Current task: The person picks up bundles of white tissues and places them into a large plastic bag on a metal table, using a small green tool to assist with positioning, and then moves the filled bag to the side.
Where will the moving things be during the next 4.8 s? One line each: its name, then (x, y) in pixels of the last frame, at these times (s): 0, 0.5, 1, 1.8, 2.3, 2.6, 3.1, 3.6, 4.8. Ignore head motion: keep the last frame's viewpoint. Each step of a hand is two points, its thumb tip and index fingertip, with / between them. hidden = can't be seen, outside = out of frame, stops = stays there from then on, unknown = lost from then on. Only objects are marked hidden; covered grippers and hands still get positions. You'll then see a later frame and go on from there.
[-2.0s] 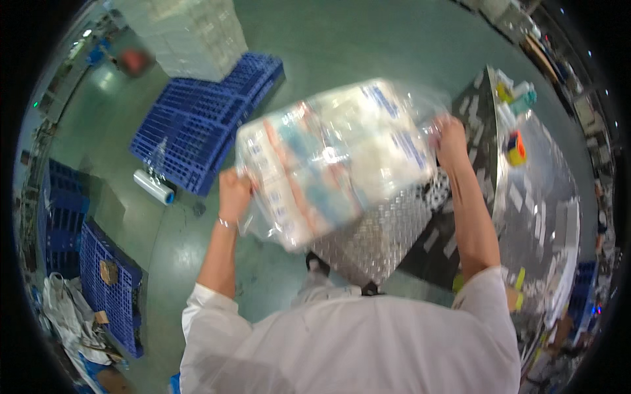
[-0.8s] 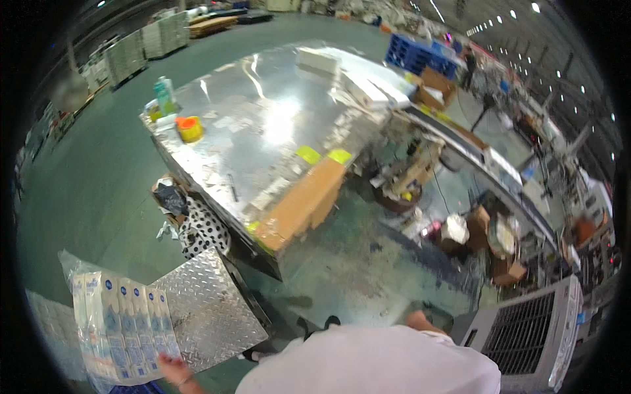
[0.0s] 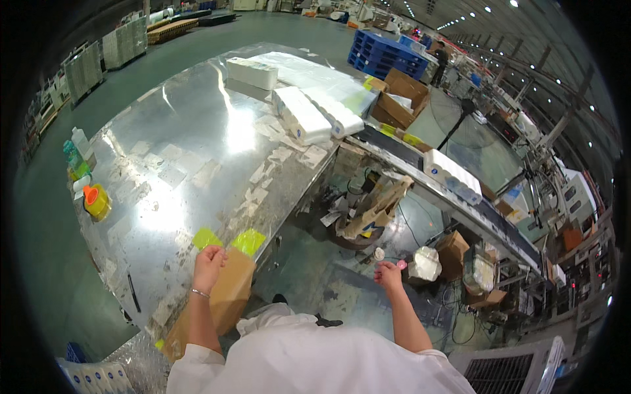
white tissue pack: (301, 115) (301, 115) (289, 120) (265, 120) (255, 117) (241, 100) (239, 93) (239, 93) (216, 87)
white tissue pack: (333, 112) (333, 112) (333, 112) (293, 131) (276, 104) (251, 95) (250, 94) (250, 94) (233, 87)
white tissue pack: (453, 176) (453, 176) (453, 176) (453, 176) (453, 176) (453, 176) (453, 176) (317, 108) (250, 78)
left hand: (222, 253)/(224, 254) (244, 153)/(245, 157) (279, 139)/(286, 147) (272, 138)/(261, 143) (258, 137)/(249, 141) (237, 117)/(227, 120) (266, 140)/(263, 143) (326, 121)/(324, 123) (240, 108)/(229, 101)
right hand: (380, 267)/(377, 265) (339, 133)/(341, 132) (307, 126)/(300, 134) (310, 122)/(303, 130) (279, 107)/(283, 97) (255, 107)/(258, 97) (343, 114)/(345, 117) (334, 110)/(329, 115) (258, 87)/(262, 76)

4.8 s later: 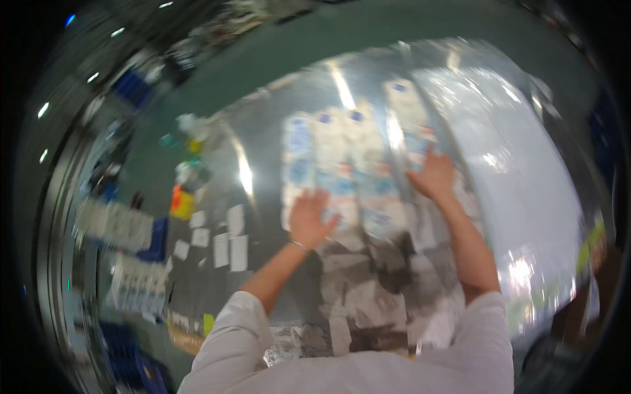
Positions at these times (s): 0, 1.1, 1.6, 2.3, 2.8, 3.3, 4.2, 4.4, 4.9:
white tissue pack: (298, 169) (301, 184) stops
white tissue pack: (414, 128) (411, 167) stops
large clear plastic bag: hidden (544, 240) (326, 330) (307, 329) (299, 308) (241, 319) (188, 310) (176, 307) (176, 298)
large clear plastic bag: hidden hidden hidden hidden (511, 168) (496, 196) stops
left hand: (337, 216)/(327, 194) (325, 223)/(319, 205) (277, 315)/(299, 309) (225, 333)/(226, 322) (195, 313)/(204, 304) (143, 318)/(145, 307) (132, 308)/(128, 288) (123, 307)/(116, 286) (125, 300)/(118, 279)
right hand: (408, 173)/(432, 145) (591, 203)/(584, 208) (273, 365)/(273, 361) (447, 289)/(442, 282) (562, 224)/(558, 222) (401, 310)/(394, 288) (271, 330)/(264, 330) (250, 330)/(240, 327) (246, 305)/(227, 303)

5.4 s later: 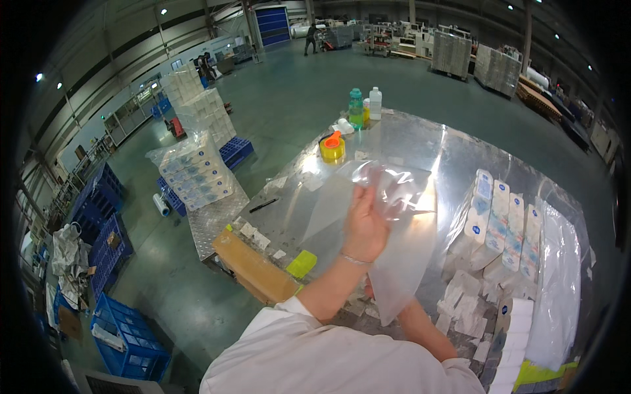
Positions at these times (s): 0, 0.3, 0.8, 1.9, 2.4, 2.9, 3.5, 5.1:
large clear plastic bag: (380, 222) (391, 245) (368, 260) (365, 243) (380, 243) (407, 271) (410, 225) (411, 276)
white tissue pack: (509, 343) (509, 343) (509, 343) (509, 343) (509, 343) (509, 343) (509, 343) (476, 336)
left hand: (368, 187)/(370, 170) (321, 223)/(323, 212) (321, 257)/(312, 248) (395, 309)/(394, 303) (339, 251)/(342, 252) (407, 287)/(407, 272) (296, 112)/(294, 94) (388, 304)/(408, 279)
right hand: (378, 272)/(370, 262) (476, 267)/(463, 261) (441, 317)/(431, 307) (385, 313)/(389, 316) (462, 313)/(461, 322) (436, 272)/(442, 257) (530, 277)/(535, 264) (499, 344)/(492, 337)

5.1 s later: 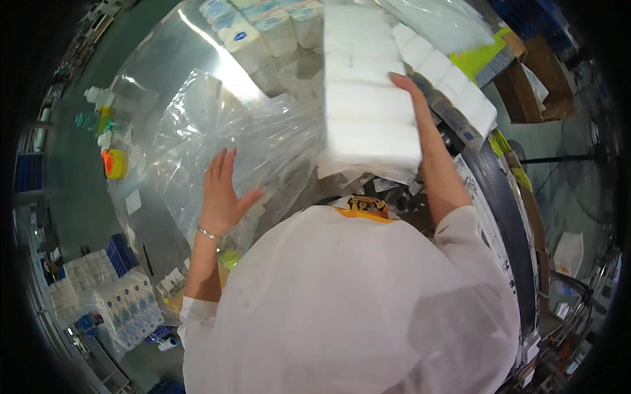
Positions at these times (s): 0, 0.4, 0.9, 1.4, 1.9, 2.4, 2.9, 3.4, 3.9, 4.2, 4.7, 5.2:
large clear plastic bag: (232, 148) (231, 166) (187, 176) (148, 208) (116, 216) (88, 192) (199, 168) (196, 158) (196, 158) (196, 158) (196, 158) (181, 162)
white tissue pack: (367, 94) (305, 102) (241, 119) (193, 136) (177, 136) (151, 140) (146, 133) stops
white tissue pack: (446, 84) (446, 84) (446, 84) (446, 84) (446, 84) (446, 84) (446, 84) (428, 69) (372, 78) (370, 94) (362, 142) (263, 222)
left hand: (254, 187)/(234, 152) (243, 231)/(234, 216) (161, 156)/(176, 151) (190, 252)/(198, 230) (174, 284)/(183, 255) (170, 275)/(186, 270) (226, 249)/(230, 241) (258, 176)/(260, 158) (324, 104)/(338, 109) (343, 108)/(350, 117) (222, 246)/(193, 228) (159, 191)/(178, 202)

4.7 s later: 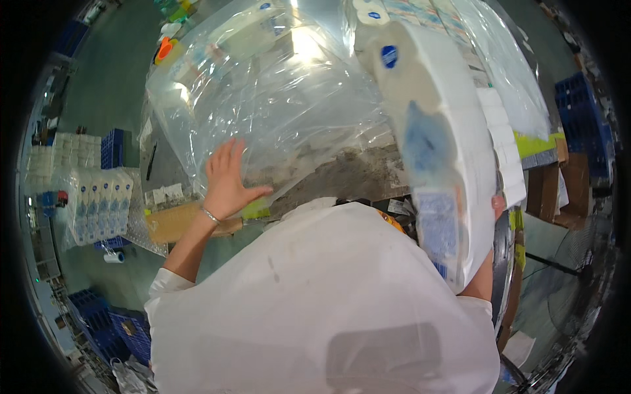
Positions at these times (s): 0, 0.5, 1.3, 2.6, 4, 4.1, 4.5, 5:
large clear plastic bag: (266, 98) (252, 85) (223, 74) (309, 69) (233, 87) (229, 75) (209, 55) (180, 43)
white tissue pack: (439, 153) (335, 169) (261, 53) (242, 56) stops
white tissue pack: (503, 148) (503, 148) (503, 148) (484, 120) (384, 156) (360, 156) (331, 112) (222, 10)
left hand: (261, 179)/(243, 146) (225, 94)/(232, 117) (270, 148)/(275, 118) (337, 137)/(342, 111) (232, 156)/(223, 147) (223, 123)/(218, 128) (244, 117)/(241, 97) (285, 105)/(299, 72)
right hand: (481, 182)/(462, 165) (417, 164)/(382, 141) (263, 74)/(261, 58) (501, 143)/(504, 152) (434, 152)/(422, 155) (412, 143)/(402, 149) (368, 100)/(355, 108) (222, 1)/(240, 5)

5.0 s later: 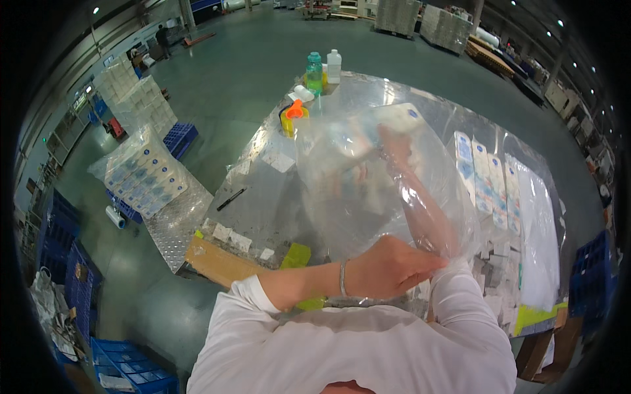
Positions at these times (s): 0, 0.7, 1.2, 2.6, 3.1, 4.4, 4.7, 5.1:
large clear plastic bag: (385, 182) (389, 160) (363, 206) (395, 204) (352, 202) (373, 180) (374, 192) (369, 186)
white tissue pack: (373, 133) (348, 121) (342, 118) stops
white tissue pack: hidden hidden (505, 323) (484, 304) (429, 307) (352, 140) (347, 137) (347, 137)
left hand: (425, 273)/(447, 261) (387, 282)/(410, 274) (309, 260)/(310, 254) (425, 315)/(432, 299) (325, 251)/(322, 246) (374, 254)/(382, 247) (332, 257)/(335, 254) (320, 266)/(319, 259)
right hand: (378, 125)/(383, 134) (333, 128)/(337, 103) (469, 304)/(467, 302) (490, 335)/(475, 323) (467, 324)/(451, 318) (360, 185)/(374, 167) (430, 290)/(428, 289) (458, 193)/(472, 193)

